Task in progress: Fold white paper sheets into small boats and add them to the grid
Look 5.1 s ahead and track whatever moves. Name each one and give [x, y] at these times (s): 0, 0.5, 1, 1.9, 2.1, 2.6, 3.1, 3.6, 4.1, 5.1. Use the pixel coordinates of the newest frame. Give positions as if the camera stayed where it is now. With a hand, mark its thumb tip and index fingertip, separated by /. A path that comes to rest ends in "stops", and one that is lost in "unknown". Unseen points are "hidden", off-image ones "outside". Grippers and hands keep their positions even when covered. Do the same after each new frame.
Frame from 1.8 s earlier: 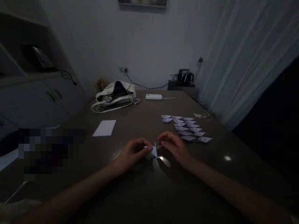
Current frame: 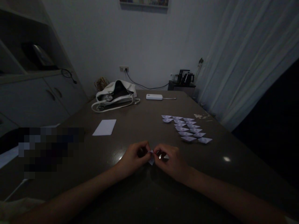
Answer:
folded white paper boat: [152, 157] [152, 157] [152, 152] [151, 152] [151, 153] [150, 154] [154, 159] [154, 156] [153, 153] [152, 150]
left hand: [152, 153]/[150, 156] [150, 153]/[152, 154] [151, 148]/[152, 151] [152, 146]/[151, 150] [152, 148]/[150, 151] [151, 145]/[148, 150] [154, 152]/[148, 156] [154, 149]/[148, 156] [151, 146]/[146, 153] [152, 149]/[150, 151]
right hand: [154, 156]/[154, 156] [155, 156]/[152, 156] [153, 151]/[153, 145] [153, 149]/[155, 156] [153, 151]/[155, 157] [154, 150]/[156, 157] [151, 157]/[158, 164] [150, 164]/[153, 169] [152, 155]/[152, 165] [154, 150]/[152, 159]

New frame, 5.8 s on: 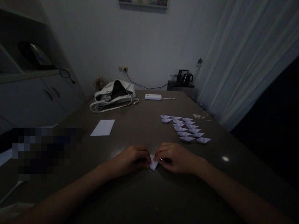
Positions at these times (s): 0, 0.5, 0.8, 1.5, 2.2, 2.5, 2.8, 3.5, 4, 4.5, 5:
left hand: [149, 165]/[151, 165] [148, 162]/[149, 165] [148, 162]/[148, 163] [148, 157]/[146, 159] [147, 156]/[144, 157] [147, 156]/[144, 157] [146, 158]/[152, 158] [146, 159]/[151, 159] [146, 157]/[150, 158] [146, 157]/[148, 154] [143, 156]/[146, 155]
right hand: [161, 162]/[155, 164] [158, 165]/[157, 165] [158, 163]/[158, 162] [157, 157]/[158, 158] [157, 156]/[159, 158] [156, 156]/[160, 157] [157, 157]/[158, 155] [160, 158]/[159, 157] [155, 158]/[156, 156] [155, 158]/[156, 155] [159, 158]/[158, 153]

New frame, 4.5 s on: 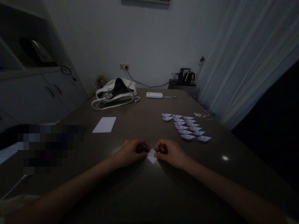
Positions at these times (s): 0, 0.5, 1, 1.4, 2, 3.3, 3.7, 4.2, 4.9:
left hand: [147, 154]/[149, 151] [144, 153]/[147, 152] [148, 153]/[147, 154] [148, 152]/[151, 147] [148, 159]/[148, 158] [149, 154]/[146, 156] [149, 153]/[146, 154] [148, 154]/[153, 157] [145, 155]/[152, 158]
right hand: [156, 155]/[157, 152] [160, 156]/[159, 151] [157, 153]/[156, 150] [156, 151]/[157, 150] [157, 159]/[156, 158] [156, 155]/[159, 157] [157, 154]/[159, 155] [157, 154]/[154, 155] [154, 155]/[155, 153]

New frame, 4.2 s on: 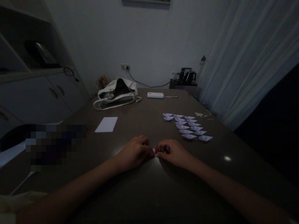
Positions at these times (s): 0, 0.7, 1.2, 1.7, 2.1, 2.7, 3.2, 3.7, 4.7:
folded white paper boat: [155, 152] [153, 152] [154, 153] [153, 153] [153, 153] [157, 154] [155, 147] stops
left hand: [149, 153]/[154, 156] [147, 154]/[153, 158] [141, 154]/[150, 158] [137, 153]/[148, 158] [139, 154]/[147, 158] [154, 156]/[157, 153] [154, 149]/[157, 147] [154, 148]/[156, 147] [153, 146]/[156, 144]
right hand: [158, 154]/[156, 154] [155, 154]/[156, 152] [160, 157]/[158, 155] [160, 157]/[161, 153] [161, 157]/[162, 154] [160, 156]/[160, 153] [154, 148]/[156, 149] [153, 147]/[154, 147] [155, 145]/[157, 143]

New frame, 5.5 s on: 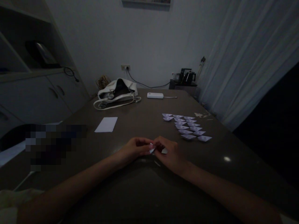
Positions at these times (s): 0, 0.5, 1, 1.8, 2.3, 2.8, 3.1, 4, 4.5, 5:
folded white paper boat: [152, 149] [153, 149] [154, 151] [151, 146] [152, 147] [153, 145] [153, 152] [153, 150] [153, 147] [152, 140]
left hand: [154, 147]/[155, 145] [155, 149]/[154, 145] [154, 147]/[153, 145] [152, 146]/[152, 144] [152, 143]/[149, 146] [154, 147]/[151, 151] [154, 153]/[150, 157] [154, 147]/[153, 149] [152, 143]/[151, 145] [148, 136]/[146, 137]
right hand: [155, 149]/[153, 148] [154, 148]/[154, 148] [157, 149]/[154, 152] [151, 149]/[154, 150] [152, 148]/[156, 154] [153, 145]/[159, 153] [153, 147]/[154, 153] [153, 146]/[153, 148] [156, 143]/[156, 145] [159, 139]/[159, 141]

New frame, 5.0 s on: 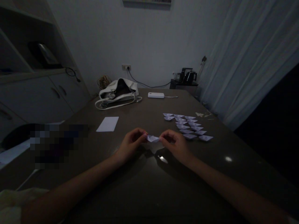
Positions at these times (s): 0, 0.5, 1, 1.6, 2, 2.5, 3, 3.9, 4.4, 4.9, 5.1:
folded white paper boat: [153, 139] [153, 135] [150, 140] [151, 143] [153, 143] [153, 144] [154, 146] [158, 140] stops
left hand: [149, 135]/[147, 136] [147, 132]/[146, 134] [154, 143]/[149, 136] [153, 145]/[153, 139] [153, 143]/[152, 147] [154, 146]/[152, 149] [155, 147]/[152, 151] [156, 147]/[154, 145] stops
right hand: [160, 138]/[160, 140] [161, 135]/[162, 137] [159, 139]/[160, 141] [155, 144]/[156, 144] [155, 143]/[157, 148] [154, 145]/[156, 151] [155, 145]/[156, 149] [154, 146]/[154, 136] stops

